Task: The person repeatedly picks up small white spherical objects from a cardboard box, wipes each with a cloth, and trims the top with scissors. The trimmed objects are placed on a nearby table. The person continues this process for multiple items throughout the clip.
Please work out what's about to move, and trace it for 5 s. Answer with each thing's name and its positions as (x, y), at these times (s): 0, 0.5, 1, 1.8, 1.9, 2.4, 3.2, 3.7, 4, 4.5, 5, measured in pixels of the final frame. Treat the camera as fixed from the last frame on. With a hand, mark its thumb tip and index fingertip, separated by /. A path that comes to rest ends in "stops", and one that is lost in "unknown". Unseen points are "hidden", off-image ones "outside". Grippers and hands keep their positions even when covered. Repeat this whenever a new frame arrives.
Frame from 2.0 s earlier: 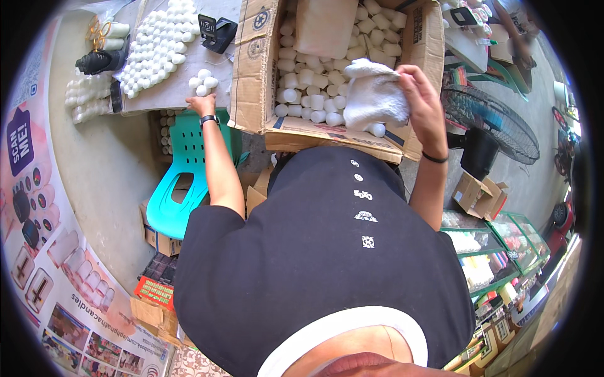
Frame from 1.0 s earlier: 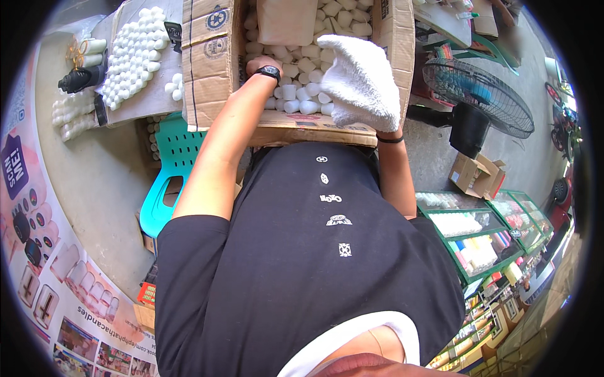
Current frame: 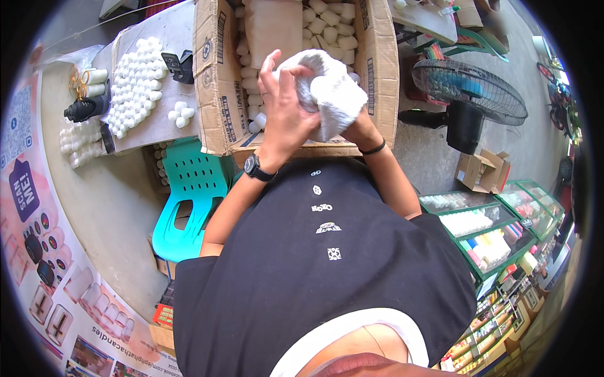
white cloth: (330, 92) (346, 113) (379, 126) (358, 104) (359, 111) (391, 139) (381, 168) (355, 123) (325, 125) (291, 103) (271, 120)
small white candle: (305, 90) (349, 85) (345, 87) (339, 89) (338, 91) (342, 104) (294, 99) (297, 100) (300, 103) (261, 88) (253, 73)
left hand: (327, 98)/(301, 66) (297, 90)/(314, 90) (315, 106)/(327, 87) (322, 99)/(285, 43) (336, 111)/(316, 51) (341, 116)/(342, 85) (300, 103)/(297, 75) (321, 95)/(305, 90) (323, 97)/(312, 89) (285, 90)/(264, 73) (229, 73)/(239, 65)
right hand: (331, 96)/(317, 74) (340, 94)/(340, 75) (341, 91)/(330, 74) (356, 87)/(340, 68) (351, 87)/(336, 71) (327, 108)/(339, 78) (316, 116)/(317, 84) (331, 94)/(336, 71) (322, 92)/(323, 73) (298, 121)/(298, 108) (328, 67)/(329, 64)

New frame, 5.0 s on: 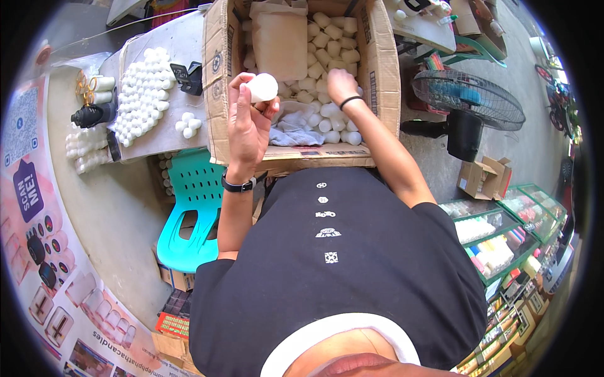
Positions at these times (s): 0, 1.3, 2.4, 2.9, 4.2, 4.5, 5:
scissors with clear handles: hidden (317, 138) (322, 123) (310, 132) (303, 136) (304, 133) (326, 127)
small white candle: (262, 88) (258, 72) (264, 77) (259, 72) (259, 68) (261, 70) (252, 74)
left hand: (240, 88)/(249, 80) (246, 65)/(255, 50) (266, 67)/(274, 64) (247, 58)/(253, 50) (240, 60)/(253, 46) (247, 62)/(253, 48) (241, 73)/(237, 61)
right hand: (332, 80)/(333, 78) (317, 132)/(322, 142) (323, 123)/(326, 122) (309, 122)/(301, 130) (298, 131)/(300, 134) (295, 131)/(298, 131) (328, 107)/(314, 118)

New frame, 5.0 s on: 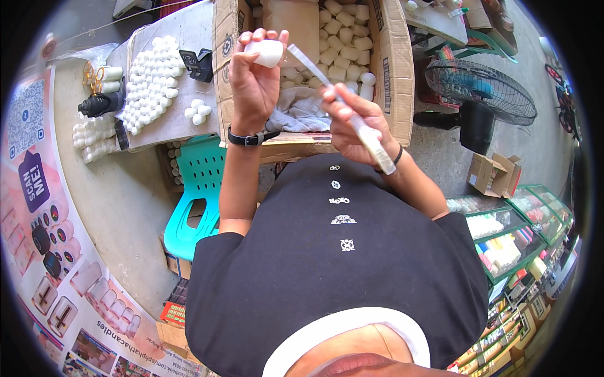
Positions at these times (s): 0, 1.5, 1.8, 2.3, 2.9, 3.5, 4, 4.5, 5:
white cloth: (298, 111) (298, 111) (298, 111) (298, 111) (277, 109) (276, 107) (273, 80) (327, 83) (375, 85)
scissors with clear handles: (342, 106) (337, 67) (334, 65) (357, 84) stops
small white candle: (265, 53) (289, 74) (267, 72) (191, 129) hidden hidden hidden (191, 108) (191, 108)
left hand: (254, 51)/(249, 40) (299, 86)/(284, 63) (275, 78)/(256, 59) (196, 130)/(183, 123) (211, 105)/(189, 99) (212, 102)/(180, 95) (193, 79)/(176, 64) (347, 55)/(350, 48) (349, 58)/(348, 44)
right hand: (343, 87)/(329, 97) (351, 79)/(351, 72) (348, 78)/(347, 70) (323, 115)/(320, 97) (326, 114)/(324, 96) (313, 105)/(309, 88) (313, 93)/(315, 94) (324, 89)/(310, 92) (375, 87)/(339, 84)

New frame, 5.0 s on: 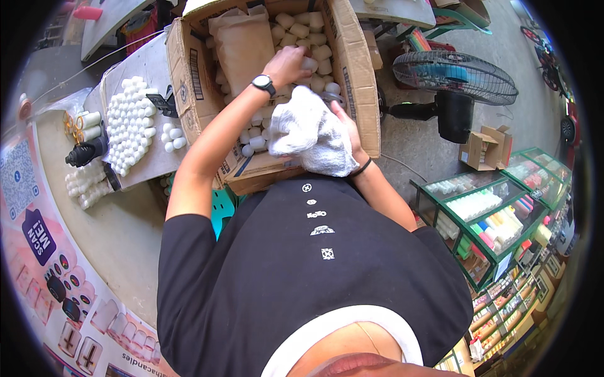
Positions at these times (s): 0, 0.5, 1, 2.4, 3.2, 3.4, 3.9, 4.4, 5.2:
white cloth: (311, 132) (293, 147) (263, 195) (254, 191) (216, 184) (213, 187) (229, 174) (250, 188) (228, 249)
small white candle: (309, 65) (300, 86) (312, 101) hidden hidden hidden hidden (270, 123) hidden
left hand: (309, 72)/(307, 57) (304, 98)/(303, 70) (247, 94)/(283, 93) (232, 109)/(249, 80) (251, 118)/(259, 97) (255, 114)/(260, 102) (254, 109)/(265, 102) (237, 105)/(271, 88) (278, 123)/(290, 122)
right hand: (337, 101)/(300, 106) (365, 80)/(311, 78) (378, 73)/(304, 75) (342, 96)/(289, 71) (251, 148)/(265, 114) (247, 139)/(268, 118) (273, 94)/(279, 103) (301, 98)/(289, 91) (292, 153)/(295, 138)

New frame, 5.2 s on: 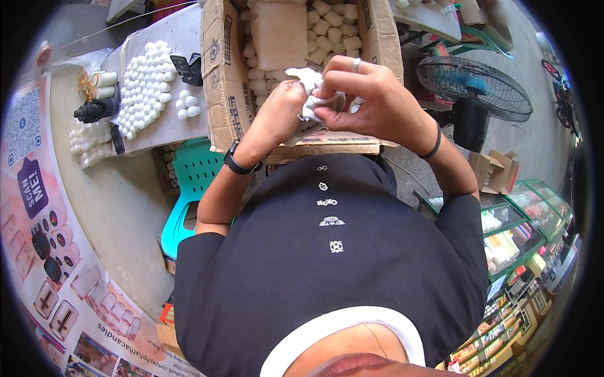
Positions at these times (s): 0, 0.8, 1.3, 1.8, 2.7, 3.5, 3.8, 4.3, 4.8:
white cloth: (311, 92) (303, 86) (302, 85) (300, 85) (305, 92) (295, 92) (298, 91) (298, 90) (308, 87)
small white candle: hidden hidden (300, 88) (314, 98) (318, 101) (301, 99) (314, 104) (313, 105) (320, 99)
left hand: (308, 90)/(319, 93) (294, 79)/(308, 80) (280, 72)/(301, 63) (301, 81)/(309, 71) (303, 93)/(299, 74) (288, 79)/(298, 70) (311, 86)/(315, 80) (305, 87)/(312, 78) (305, 75)/(310, 71)
right hand: (325, 112)/(330, 98) (322, 93)/(335, 87) (338, 70)/(337, 72) (328, 58)/(339, 68) (329, 54)/(341, 65) (325, 92)/(327, 83) (330, 105)/(339, 96) (339, 93)/(338, 90) (333, 103)/(339, 95)

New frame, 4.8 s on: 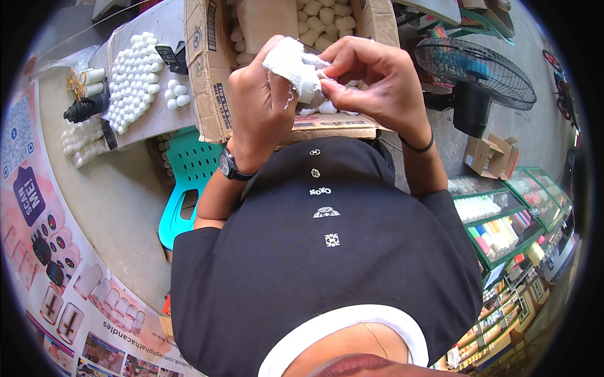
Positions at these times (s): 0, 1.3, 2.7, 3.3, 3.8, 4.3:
white cloth: (294, 70) (293, 70) (306, 81) (278, 62) (294, 99) (291, 83)
small white candle: (308, 83) (309, 86) (296, 66) (320, 49) (295, 61) (147, 114)
left hand: (290, 58)/(296, 53) (294, 69)/(305, 62) (268, 62)/(293, 52) (276, 68)/(279, 49) (289, 72)/(291, 58) (146, 124)/(139, 106)
right hand: (323, 87)/(329, 78) (344, 63)/(337, 65) (304, 82)/(312, 42) (347, 43)/(312, 37) (298, 88)/(303, 50) (296, 78)/(291, 70)

